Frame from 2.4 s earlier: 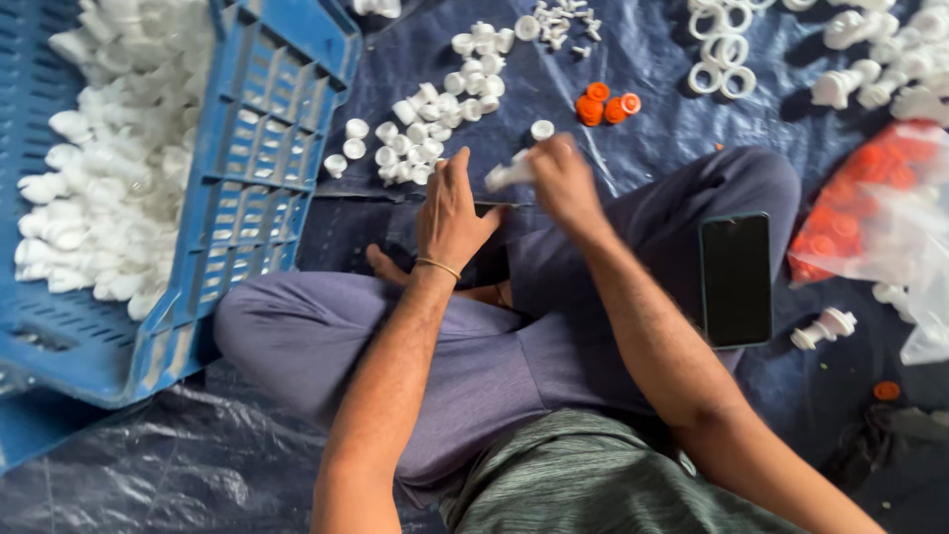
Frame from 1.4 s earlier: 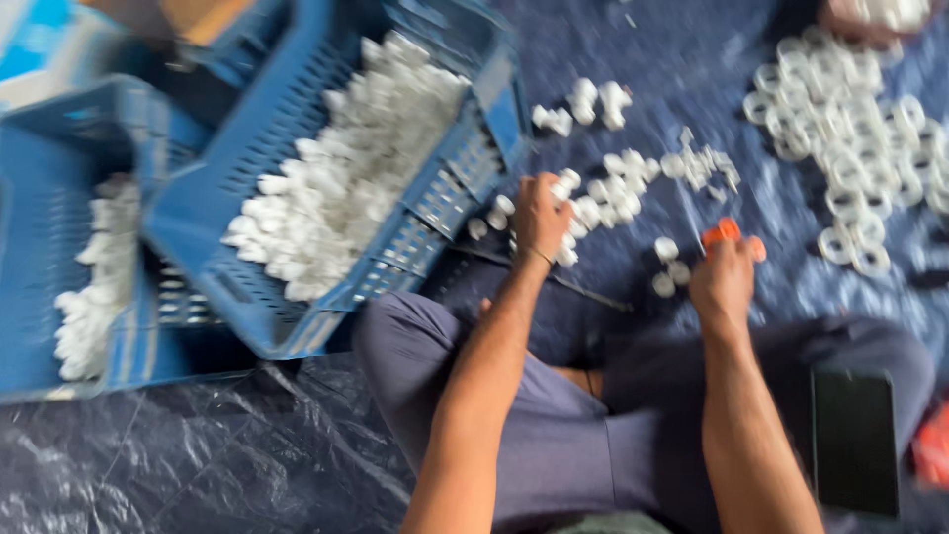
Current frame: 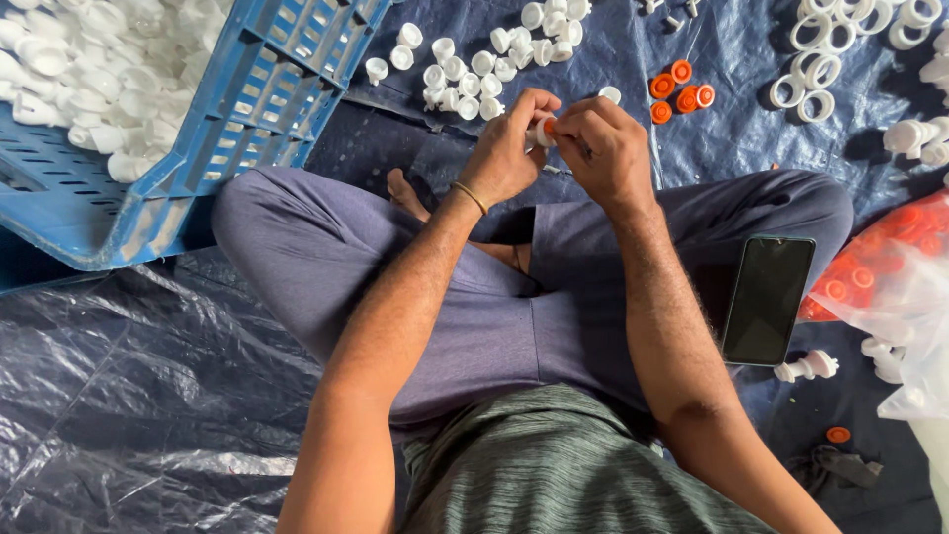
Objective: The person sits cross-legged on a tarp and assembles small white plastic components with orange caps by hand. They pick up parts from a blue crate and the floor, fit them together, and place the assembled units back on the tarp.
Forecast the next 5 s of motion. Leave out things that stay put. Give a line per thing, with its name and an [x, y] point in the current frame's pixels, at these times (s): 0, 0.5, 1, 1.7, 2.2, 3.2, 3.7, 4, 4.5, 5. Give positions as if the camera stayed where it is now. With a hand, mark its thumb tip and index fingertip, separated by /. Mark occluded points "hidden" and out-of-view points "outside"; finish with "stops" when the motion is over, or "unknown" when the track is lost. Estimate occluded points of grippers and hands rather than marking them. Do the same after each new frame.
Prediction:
white plastic tap body: [537, 135] [535, 123] [516, 92] [459, 68] [473, 68] [524, 87] [526, 95] [534, 93] [540, 102] [481, 72]
orange cap: [550, 129] [545, 119] [513, 79] [457, 59] [466, 66] [507, 84] [526, 93] hidden hidden hidden
small white cap: hidden hidden hidden hidden hidden [538, 75] [540, 91] [548, 90] [546, 99] [488, 60]
left hand: [545, 143]/[553, 104] [546, 136]/[552, 94] [530, 90]/[538, 66] [447, 33]/[465, 34] [488, 41]/[492, 45] [540, 81]/[531, 90] [545, 113]/[539, 72] [550, 109]/[547, 59] [546, 113]/[555, 82] [508, 72]/[484, 45]
right hand: [557, 131]/[561, 126] [569, 130]/[554, 123] [646, 91]/[636, 79] [509, 134]/[492, 99] [495, 132]/[501, 97] [548, 91]/[552, 78] [553, 101]/[558, 90] [563, 96]/[565, 86] [561, 99]/[560, 93] [622, 66]/[621, 62]

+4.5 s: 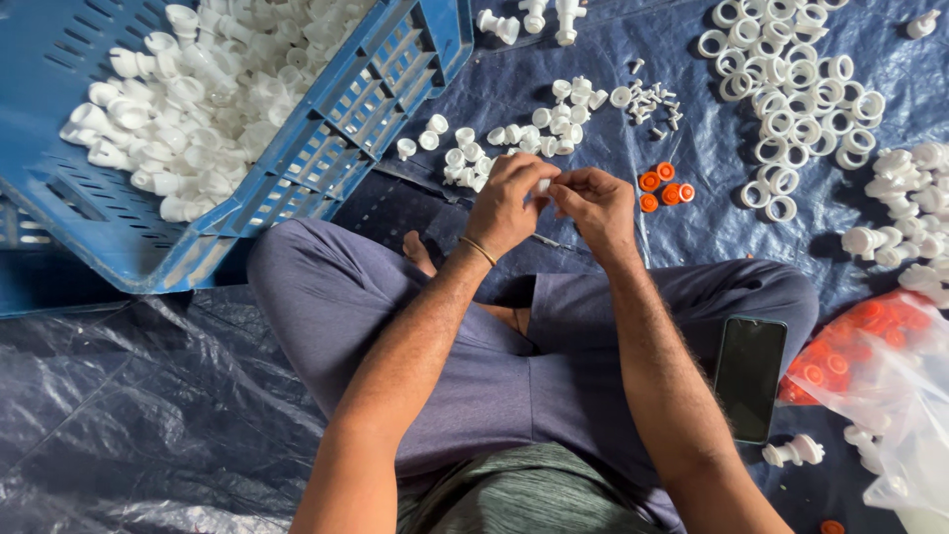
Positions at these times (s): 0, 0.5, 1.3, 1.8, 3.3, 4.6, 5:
white plastic tap body: [541, 187] [495, 160] [505, 166] [561, 211] [561, 211] [563, 216] [552, 223]
small white cap: [546, 185] [501, 152] [514, 160] hidden hidden hidden hidden
white plastic ring: hidden hidden [647, 152] [589, 214] [571, 211] [571, 215] [561, 220]
left hand: [546, 196]/[554, 173] [517, 162]/[499, 141] [526, 176]/[512, 147] [561, 227]/[564, 195] [562, 219]/[555, 201] [563, 220]/[560, 202] [558, 213]/[546, 207]
right hand: [559, 186]/[558, 182] [609, 165]/[608, 162] [655, 151]/[667, 147] [594, 218]/[585, 188] [565, 233]/[572, 196] [583, 197]/[568, 211] [547, 235]/[558, 209]

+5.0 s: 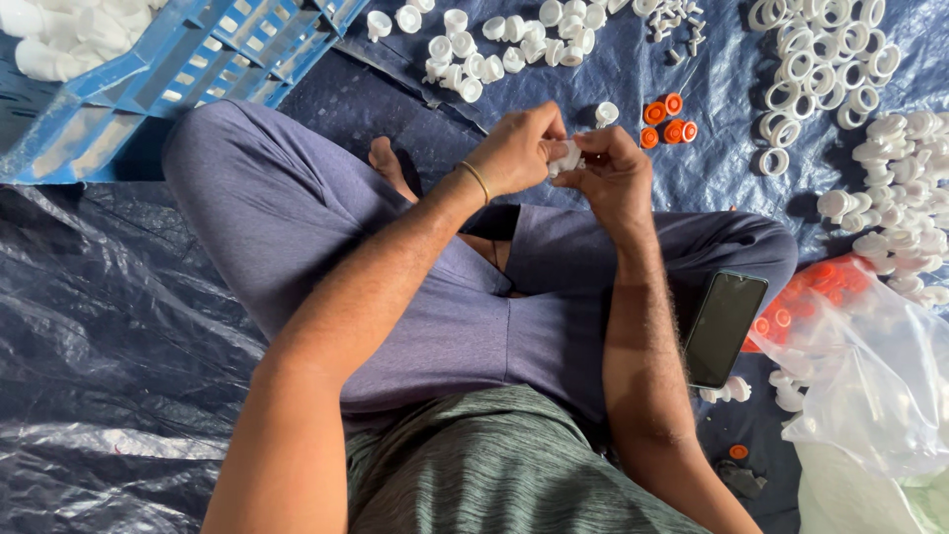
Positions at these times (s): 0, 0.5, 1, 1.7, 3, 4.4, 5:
white plastic tap body: [562, 157] [576, 146] [578, 147] [578, 166] [599, 143] hidden hidden
white plastic ring: [572, 156] [593, 149] [593, 143] hidden hidden hidden hidden
small white cup-shaped part: hidden hidden hidden hidden hidden [457, 16] outside
left hand: [569, 146]/[556, 137] [587, 145]/[579, 135] [583, 144]/[578, 131] [595, 182]/[576, 186] [563, 180]/[563, 130] [492, 36]/[496, 35] [480, 87]/[482, 43]
right hand: [555, 171]/[574, 142] [632, 128]/[599, 137] [585, 143]/[585, 129] [607, 144]/[599, 157] [636, 146]/[621, 148] [591, 81]/[598, 68] [656, 129]/[669, 106]

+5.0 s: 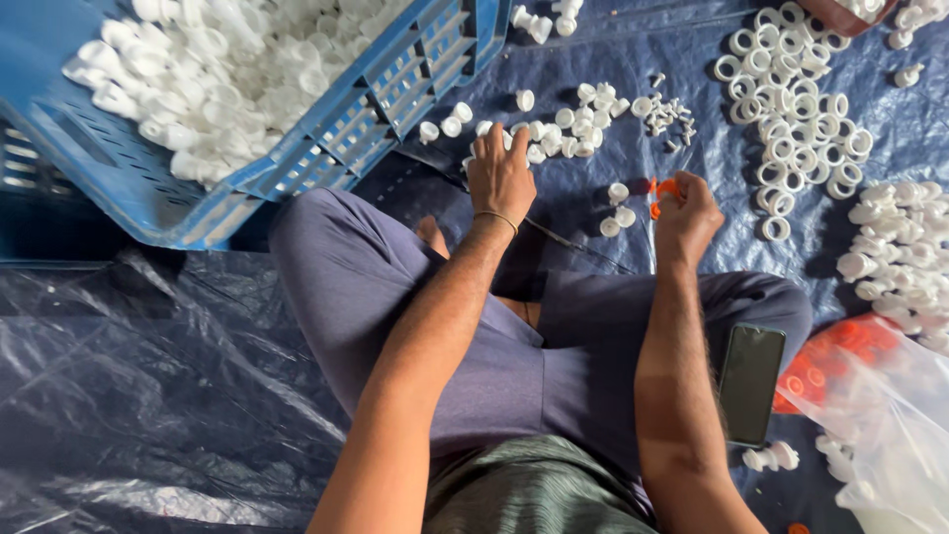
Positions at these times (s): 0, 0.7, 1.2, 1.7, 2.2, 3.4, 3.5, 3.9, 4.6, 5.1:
white plastic tap body: hidden [555, 159] [598, 191] [594, 191] [592, 197] [564, 166] [567, 166] [564, 160] hidden hidden
orange cap: [669, 187] [624, 198] [612, 178] [616, 184] [610, 189] [572, 161] [569, 158] [565, 151] hidden hidden
left hand: [522, 163]/[524, 131] [569, 166]/[562, 143] [607, 191]/[604, 176] [607, 204]/[617, 175] [607, 211]/[618, 184] [567, 150]/[578, 154] [567, 140]/[580, 153] [563, 124]/[574, 145] [580, 146]/[573, 162] [578, 153]/[573, 158]
right hand: [671, 189]/[678, 171] [625, 198]/[632, 183] [619, 189]/[623, 177] [620, 195]/[627, 184] [619, 196]/[623, 192] [667, 169]/[681, 147] [664, 160]/[683, 133] [612, 183]/[638, 166] [592, 169]/[602, 157] [598, 157]/[600, 146]

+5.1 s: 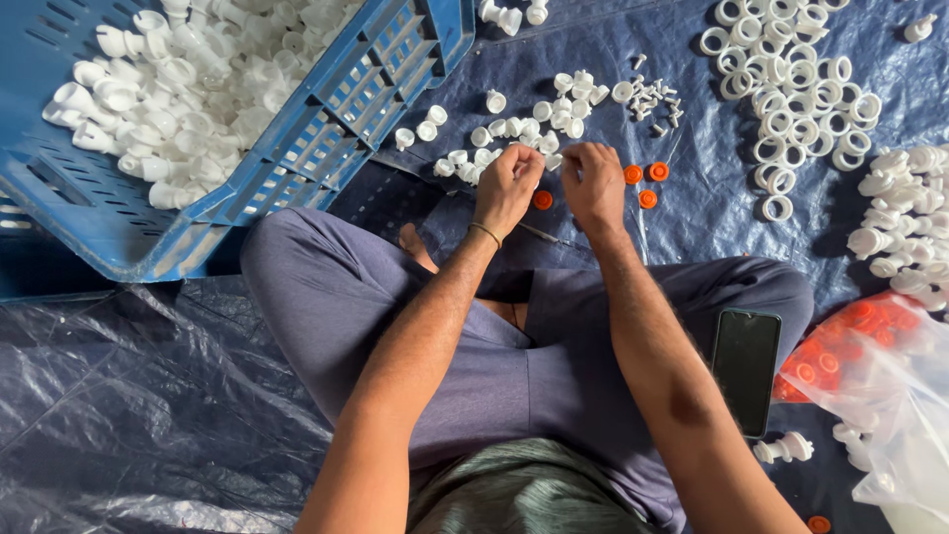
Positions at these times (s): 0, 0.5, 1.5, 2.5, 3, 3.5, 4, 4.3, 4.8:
white plastic tap body: hidden hidden [540, 179] [540, 174] [546, 179] [535, 167] [536, 178] [547, 178] [572, 201]
white plastic ring: hidden hidden hidden hidden hidden hidden hidden [650, 147] [589, 202]
left hand: [541, 159]/[538, 163] [528, 167]/[519, 166] [541, 175]/[547, 164] [558, 189]/[555, 156] [553, 191]/[557, 162] [545, 179]/[541, 152] [546, 190]/[542, 163] [556, 196]/[551, 165] [562, 211]/[580, 171]
right hand: [566, 159]/[567, 149] [541, 184]/[537, 174] [562, 165]/[559, 161] [560, 178]/[561, 168] [561, 171]/[560, 167] [736, 126]/[804, 111] [657, 153]/[655, 120] [629, 147]/[661, 123] [565, 214]/[580, 190]

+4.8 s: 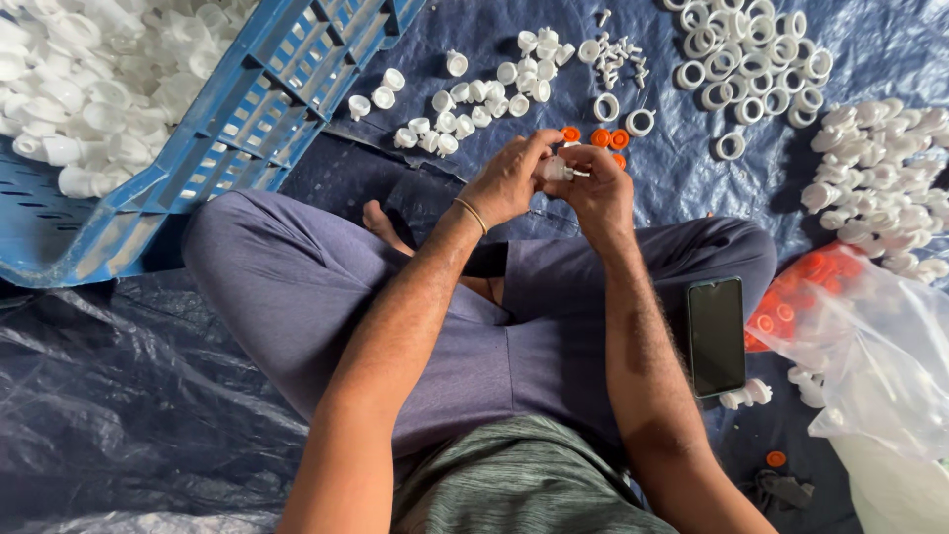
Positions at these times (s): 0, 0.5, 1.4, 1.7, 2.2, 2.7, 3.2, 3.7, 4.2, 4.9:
white plastic tap body: [552, 168] [558, 170] [558, 191] [562, 180] [549, 188] [547, 184] [545, 181] [543, 178] [571, 158] [564, 149]
white plastic ring: [571, 168] [566, 168] [567, 191] [568, 180] [553, 188] hidden hidden hidden [582, 160] [571, 157]
left hand: [542, 178]/[560, 136] [539, 174]/[572, 131] [554, 202]/[576, 147] [574, 194]/[567, 144] [553, 148]/[548, 140] [546, 154]/[544, 134] [550, 148]/[546, 139] [543, 137]/[537, 130] [568, 147]/[570, 132] [549, 136]/[532, 119]
right hand: [547, 181]/[560, 155] [570, 163]/[566, 174] [574, 168]/[566, 203] [598, 140]/[577, 162] [559, 160]/[550, 186] [552, 162]/[540, 186] [552, 167]/[547, 182] [554, 157]/[548, 173] [594, 144]/[573, 155] [596, 148]/[587, 147]

